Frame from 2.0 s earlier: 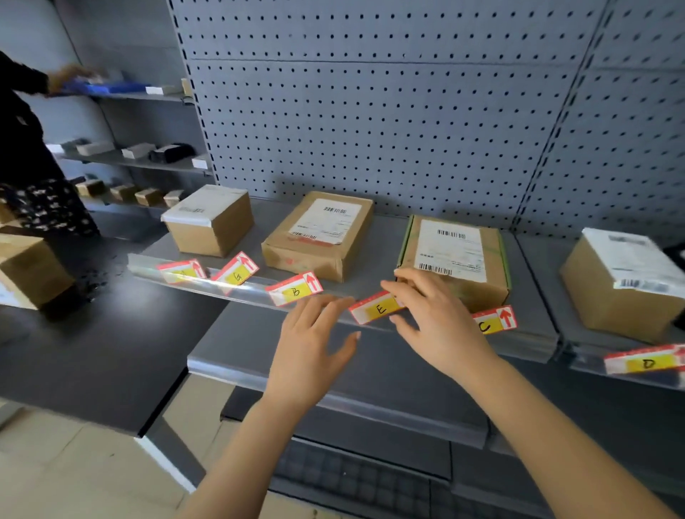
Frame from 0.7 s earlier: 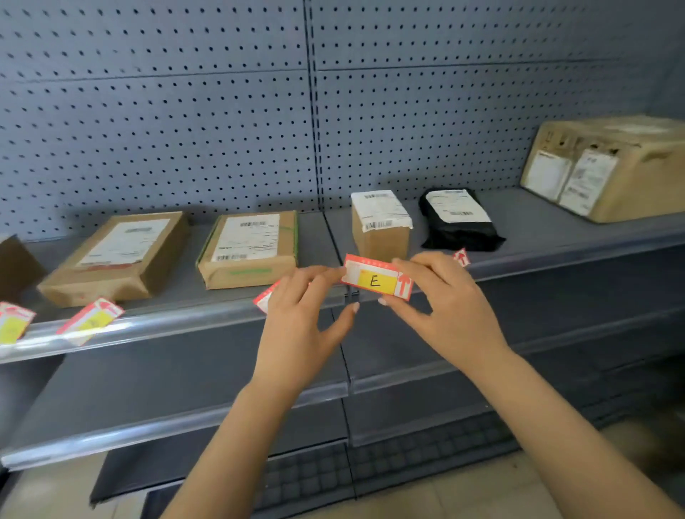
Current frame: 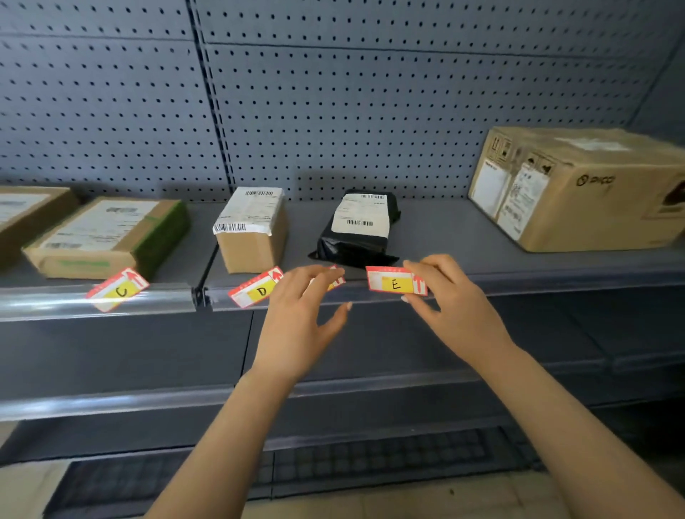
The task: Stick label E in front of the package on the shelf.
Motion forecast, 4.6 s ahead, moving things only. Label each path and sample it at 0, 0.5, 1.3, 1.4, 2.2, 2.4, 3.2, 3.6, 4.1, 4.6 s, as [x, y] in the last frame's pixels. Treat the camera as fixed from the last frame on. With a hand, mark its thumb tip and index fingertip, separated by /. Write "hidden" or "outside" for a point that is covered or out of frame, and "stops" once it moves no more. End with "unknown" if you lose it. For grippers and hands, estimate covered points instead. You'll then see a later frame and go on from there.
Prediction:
red and yellow label E: [397, 281] [381, 269] [364, 283] stops
red and yellow label F: [334, 282] [334, 282] [318, 287] [317, 287] [403, 261] [461, 266] [681, 263] [657, 252] [658, 254] [655, 257]
left hand: [344, 302]/[338, 274] [347, 298]/[342, 274] [316, 301]/[309, 276] [310, 306]/[303, 281] [382, 269]/[384, 242] [434, 274]/[440, 246] [627, 290]/[624, 258] [612, 273]/[613, 246] [603, 283]/[600, 263] [589, 282]/[593, 265]
right hand: [410, 297]/[408, 265] [399, 273]/[386, 251] [337, 290]/[321, 263] [336, 289]/[318, 267] [427, 257]/[413, 239] [486, 265]/[475, 243] outside [665, 265]/[661, 236] [663, 266]/[660, 240] [658, 268]/[651, 244]

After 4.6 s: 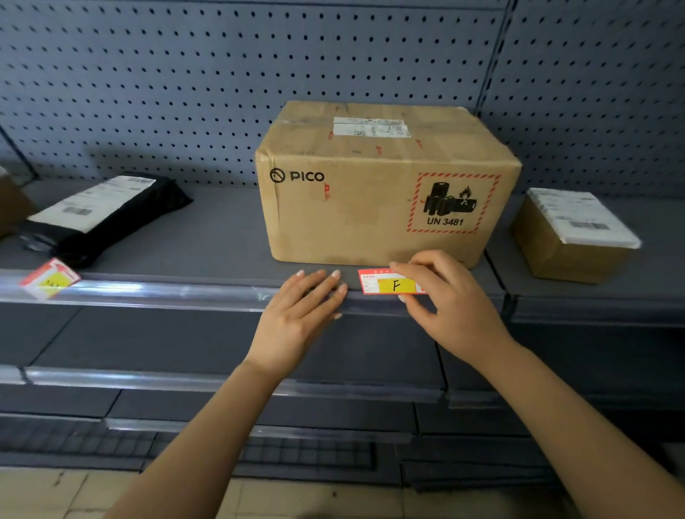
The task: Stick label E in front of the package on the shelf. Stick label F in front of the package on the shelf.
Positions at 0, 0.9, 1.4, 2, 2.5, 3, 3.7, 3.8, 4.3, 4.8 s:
red and yellow label F: [394, 282] [384, 296] stops
left hand: [334, 305]/[340, 284] [336, 307]/[340, 285] [342, 314]/[337, 282] [143, 454]/[123, 420] outside outside outside outside outside outside
right hand: [408, 296]/[396, 265] [395, 289]/[385, 280] [391, 297]/[387, 280] [187, 417]/[166, 398] outside outside outside outside outside outside

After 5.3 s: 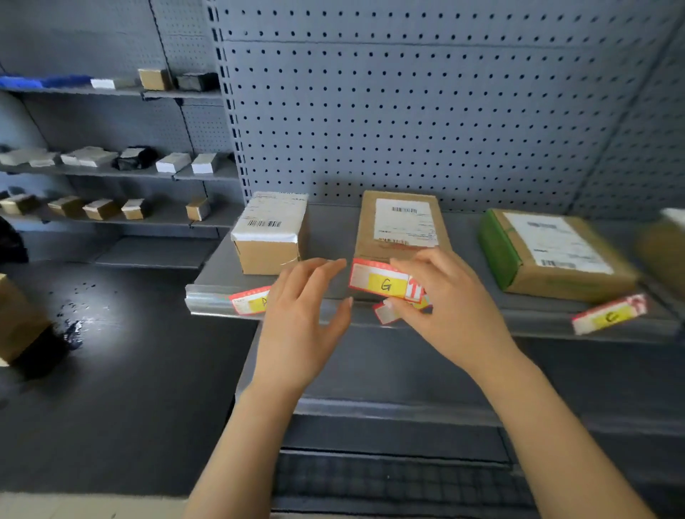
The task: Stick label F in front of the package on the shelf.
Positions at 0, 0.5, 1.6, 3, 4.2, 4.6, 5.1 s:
red and yellow label G: [385, 281] [604, 426] hidden outside outside outside outside
left hand: [345, 299]/[339, 263] [527, 433]/[539, 382] outside outside outside outside outside
right hand: [392, 301]/[394, 264] [611, 472]/[643, 424] unknown

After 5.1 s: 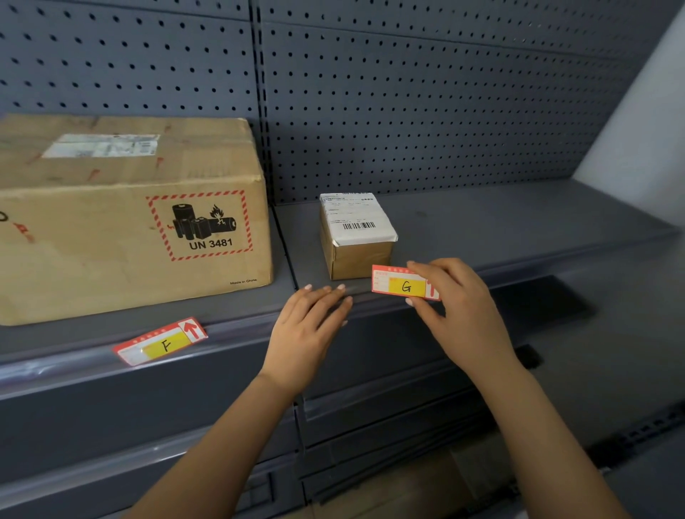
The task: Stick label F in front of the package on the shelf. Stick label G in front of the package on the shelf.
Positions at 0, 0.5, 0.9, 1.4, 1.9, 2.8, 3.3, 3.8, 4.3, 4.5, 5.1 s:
red and yellow label G: [406, 284] [383, 287] [379, 291] [381, 297] [378, 301] hidden hidden hidden hidden hidden hidden
left hand: [340, 315]/[345, 295] [338, 318]/[344, 301] [338, 318]/[343, 300] [343, 317]/[343, 292] [214, 383]/[201, 354] unknown
right hand: [411, 303]/[413, 265] [401, 292]/[381, 267] [396, 287]/[388, 272] [385, 299]/[380, 274] [245, 362]/[238, 330] unknown

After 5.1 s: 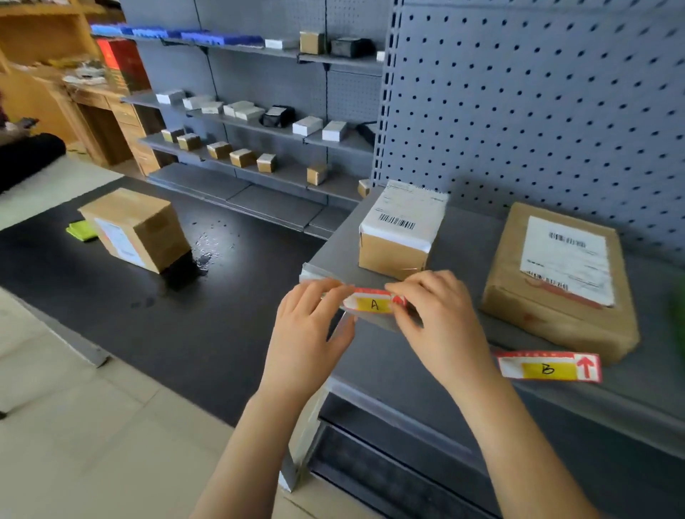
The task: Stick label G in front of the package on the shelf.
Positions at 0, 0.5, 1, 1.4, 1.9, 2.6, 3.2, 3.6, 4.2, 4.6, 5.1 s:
red and yellow label A: [374, 302] [376, 309] [380, 313] [382, 314] [372, 309] stops
red and yellow label B: [548, 367] [548, 367] [548, 367] [548, 367] [548, 367] [557, 384] [552, 384] stops
left hand: [349, 316]/[349, 289] [361, 302]/[365, 291] [356, 322]/[369, 291] [356, 327]/[368, 292] [457, 335]/[475, 309] [537, 381]/[545, 363] [524, 388]/[542, 364] [519, 393]/[540, 366] [593, 484]/[620, 449] outside outside
right hand: [397, 304]/[392, 287] [398, 308]/[397, 308] [400, 331]/[402, 308] [403, 339]/[404, 313] [535, 361]/[547, 326] [598, 382]/[595, 382] [584, 398]/[583, 385] [580, 414]/[579, 385] outside/[682, 486] outside outside

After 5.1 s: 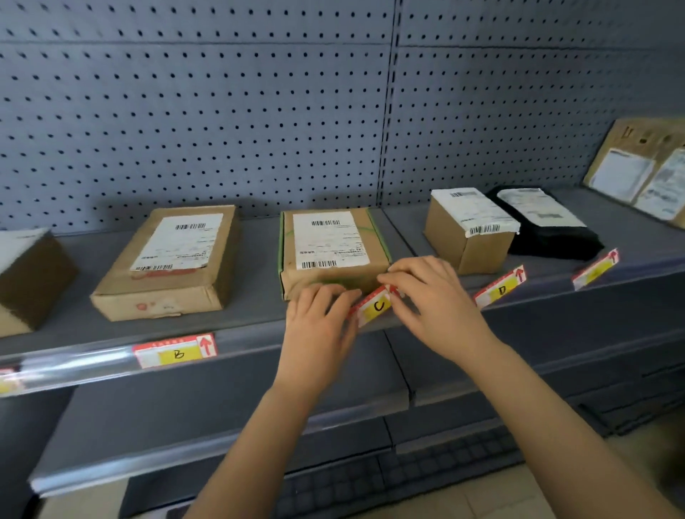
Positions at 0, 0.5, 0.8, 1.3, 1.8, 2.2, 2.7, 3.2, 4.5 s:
red and yellow label C: [374, 305] [379, 309] [367, 309] [353, 321] stops
red and yellow label D: [500, 288] [500, 288] [500, 288] [500, 288] [500, 288] [500, 288] [500, 288] [497, 290] [481, 300]
left hand: [356, 309]/[352, 294] [356, 309]/[361, 301] [345, 307]/[350, 300] [329, 333]/[337, 308] [340, 347]/[336, 314] [381, 375]/[377, 348] [480, 365]/[476, 342] [505, 298]/[496, 282] [478, 319]/[486, 291]
right hand: [393, 295]/[384, 278] [395, 291]/[387, 294] [385, 295]/[381, 293] [377, 315]/[372, 309] [384, 322]/[377, 311] [425, 370]/[419, 347] [518, 362]/[515, 337] [524, 291]/[516, 275] [516, 296]/[510, 287]

